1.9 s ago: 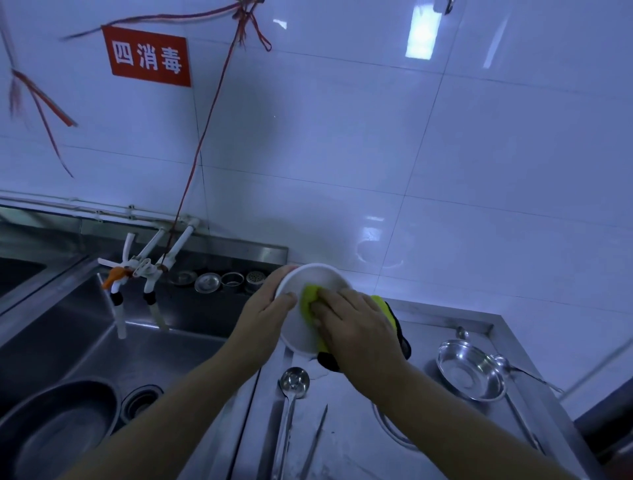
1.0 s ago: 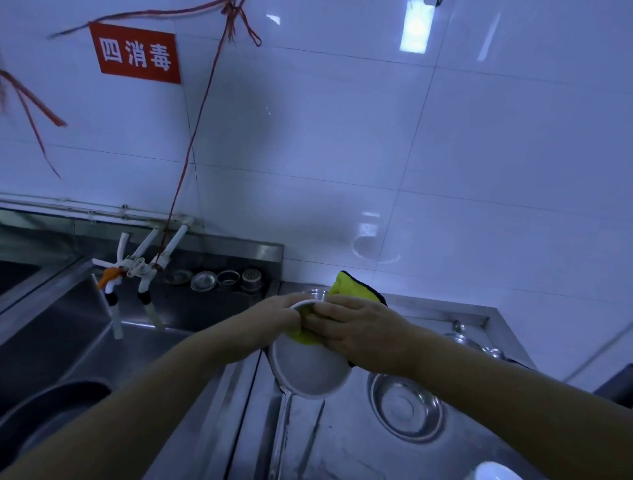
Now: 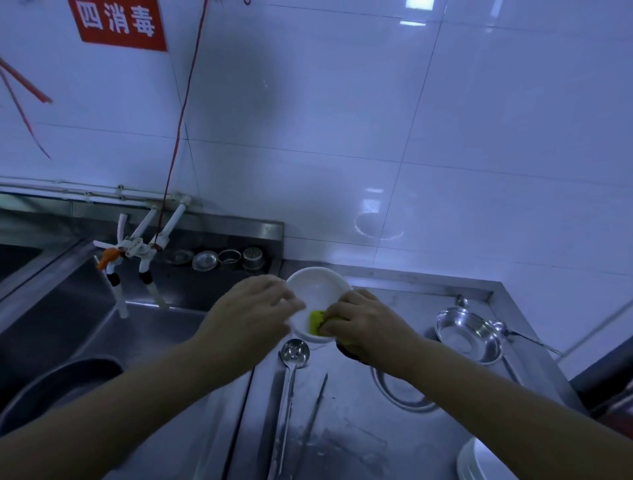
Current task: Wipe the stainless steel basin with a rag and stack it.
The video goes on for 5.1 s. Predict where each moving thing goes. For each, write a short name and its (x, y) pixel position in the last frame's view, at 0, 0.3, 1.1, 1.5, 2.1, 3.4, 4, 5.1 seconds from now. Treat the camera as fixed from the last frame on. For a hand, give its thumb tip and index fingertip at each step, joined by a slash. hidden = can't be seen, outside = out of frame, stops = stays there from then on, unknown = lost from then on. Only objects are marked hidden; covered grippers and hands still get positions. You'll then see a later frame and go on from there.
white ceramic bowl: (316, 302) (307, 309) (328, 264) (318, 255) (318, 245) (308, 236) (316, 244) (333, 290)
yellow-green and black rag: (324, 327) (342, 309) (361, 284) (349, 288) (360, 259) (343, 270) stops
left hand: (286, 336)/(301, 308) (291, 334)/(295, 333) (306, 272)/(321, 259) (293, 257)/(308, 244) (291, 255)/(311, 244) (291, 237)/(302, 230) (296, 251)/(309, 245) (327, 283)/(338, 279)
right hand: (337, 339)/(324, 333) (334, 317)/(328, 288) (370, 249)/(355, 226) (360, 271)/(345, 253) (366, 238)/(351, 221) (355, 256)/(337, 249) (362, 259)/(349, 240) (347, 256)/(329, 243)

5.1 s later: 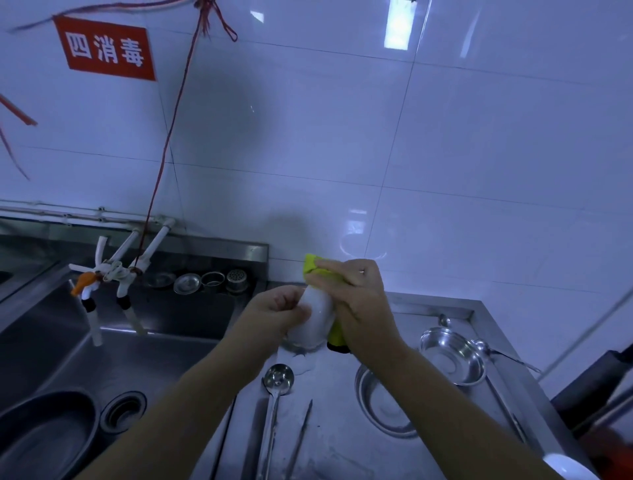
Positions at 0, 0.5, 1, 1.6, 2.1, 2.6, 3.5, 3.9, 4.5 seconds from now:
white ceramic bowl: (313, 317) (311, 294) (300, 287) (310, 317) (343, 359) (439, 431) outside (493, 478) (493, 478)
yellow-green and black rag: (328, 297) (342, 325) (358, 310) (373, 307) (381, 406) (533, 478) (603, 448) (580, 389) (559, 384)
stainless steel basin: (452, 356) (452, 356) (452, 356) (452, 356) (452, 356) (452, 356) (452, 356) (452, 356) (433, 356)
left hand: (308, 308)/(319, 303) (292, 296)/(304, 289) (281, 348)/(298, 337) (285, 309)/(295, 311) (327, 363)/(327, 363) (416, 420)/(414, 423) (483, 454)/(473, 448) (468, 377)/(471, 383) (439, 384)/(438, 379)
right hand: (328, 281)/(310, 268) (347, 279)/(330, 258) (320, 330)/(314, 313) (337, 325)/(334, 331) (356, 424)/(339, 394) (525, 446)/(520, 413) (587, 414)/(579, 393) (565, 364)/(559, 346) (543, 366)/(539, 346)

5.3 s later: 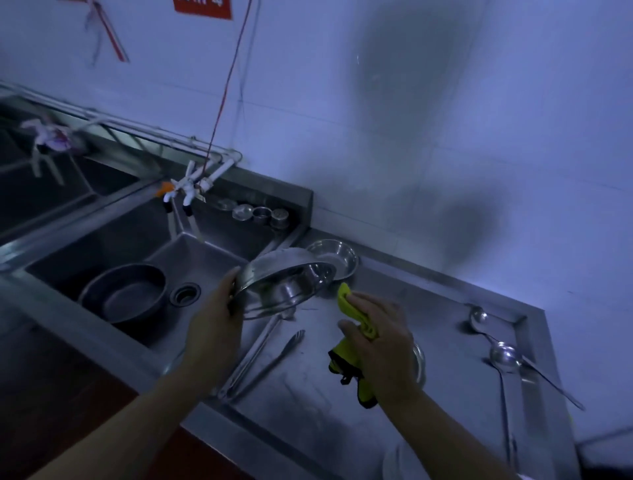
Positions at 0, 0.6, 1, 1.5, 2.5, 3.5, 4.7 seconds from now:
yellow-green and black rag: (353, 344) (258, 290) (320, 271) (331, 261) (299, 241) (326, 248) (308, 263)
stainless steel basin: (282, 282) (265, 239) (282, 240) (293, 229) (297, 183) (288, 209) (290, 246)
left hand: (240, 297)/(245, 269) (212, 255)/(215, 239) (226, 259)/(241, 232) (241, 238)/(256, 227) (256, 213)/(263, 196) (236, 199)/(255, 182) (244, 209)/(266, 204)
right hand: (340, 323)/(348, 297) (219, 313)/(236, 256) (293, 283)/(277, 262) (298, 266)/(287, 257) (260, 230)/(258, 216) (307, 264)/(282, 238) (276, 282)/(259, 263)

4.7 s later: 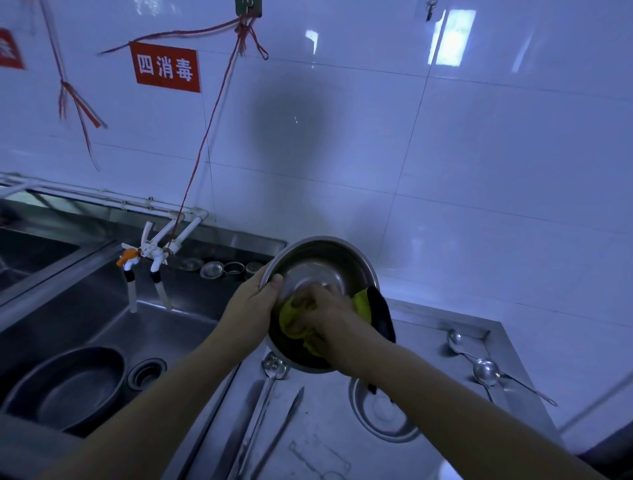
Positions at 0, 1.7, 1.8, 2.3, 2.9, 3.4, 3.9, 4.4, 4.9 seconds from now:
yellow-green and black rag: (336, 317) (355, 315) (352, 315) (359, 293) (337, 290) (368, 308) (358, 280) (352, 278) (343, 287)
stainless steel basin: (319, 303) (334, 282) (327, 282) (327, 314) (334, 309) (326, 282) (325, 291) (318, 291) (320, 309)
left hand: (280, 274)/(299, 267) (283, 298)/(290, 264) (298, 334)/(307, 310) (298, 300)/(307, 311) (307, 267)/(327, 282) (273, 267)/(305, 268) (284, 272)/(311, 280) (278, 266)/(302, 272) (288, 273)/(323, 273)
right hand: (307, 341)/(288, 324) (345, 329)/(337, 323) (338, 329)/(330, 323) (337, 314)/(363, 263) (332, 294)/(329, 267) (367, 294)/(378, 259) (336, 281)/(338, 245) (360, 275)/(349, 248) (304, 298)/(296, 275)

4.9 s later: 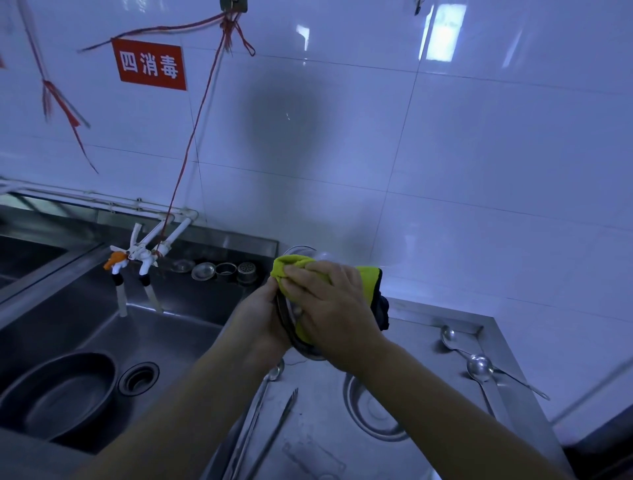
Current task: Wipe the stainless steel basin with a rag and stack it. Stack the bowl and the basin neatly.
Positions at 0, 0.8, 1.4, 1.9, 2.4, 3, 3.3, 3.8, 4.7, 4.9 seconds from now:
yellow-green and black rag: (331, 289) (331, 323) (365, 316) (341, 308) (377, 324) (342, 356) (325, 398) outside hidden hidden
stainless steel basin: (309, 312) (308, 281) (315, 289) (285, 287) (321, 300) (323, 309) (286, 311) (259, 365) (305, 302) (304, 303)
left hand: (275, 275)/(311, 275) (266, 286)/(290, 279) (268, 270)/(284, 294) (289, 335)/(292, 334) (265, 297)/(252, 277) (291, 332)/(301, 324) (258, 332)/(264, 317) (231, 376)/(241, 377) (287, 308)/(284, 311) (284, 309)/(287, 307)
right hand: (292, 301)/(283, 277) (307, 333)/(293, 316) (367, 281)/(355, 257) (318, 312)/(309, 278) (336, 343)/(333, 345) (311, 399)/(303, 355) (325, 392)/(310, 358) outside/(316, 457) (331, 300)/(331, 297) (330, 303)/(329, 299)

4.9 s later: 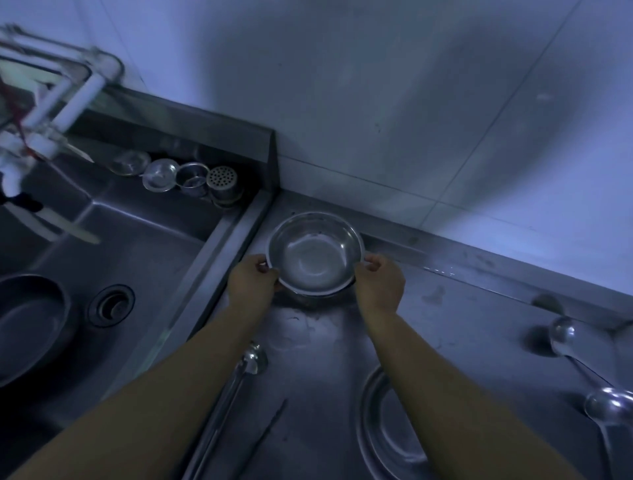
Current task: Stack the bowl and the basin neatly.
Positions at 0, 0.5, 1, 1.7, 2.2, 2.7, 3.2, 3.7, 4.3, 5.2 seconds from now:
white ceramic bowl: outside outside outside outside outside (352, 330) (322, 250) (323, 247) (314, 231) (314, 231)
left hand: (275, 272)/(279, 271) (269, 286)/(278, 275) outside/(350, 469) outside outside (310, 350)/(306, 360) (286, 240)/(280, 251) (287, 245)/(285, 246) outside outside
right hand: (360, 265)/(360, 262) (375, 292)/(367, 278) outside outside outside (395, 373)/(397, 405) (341, 261)/(341, 272) (342, 257)/(343, 267) outside outside

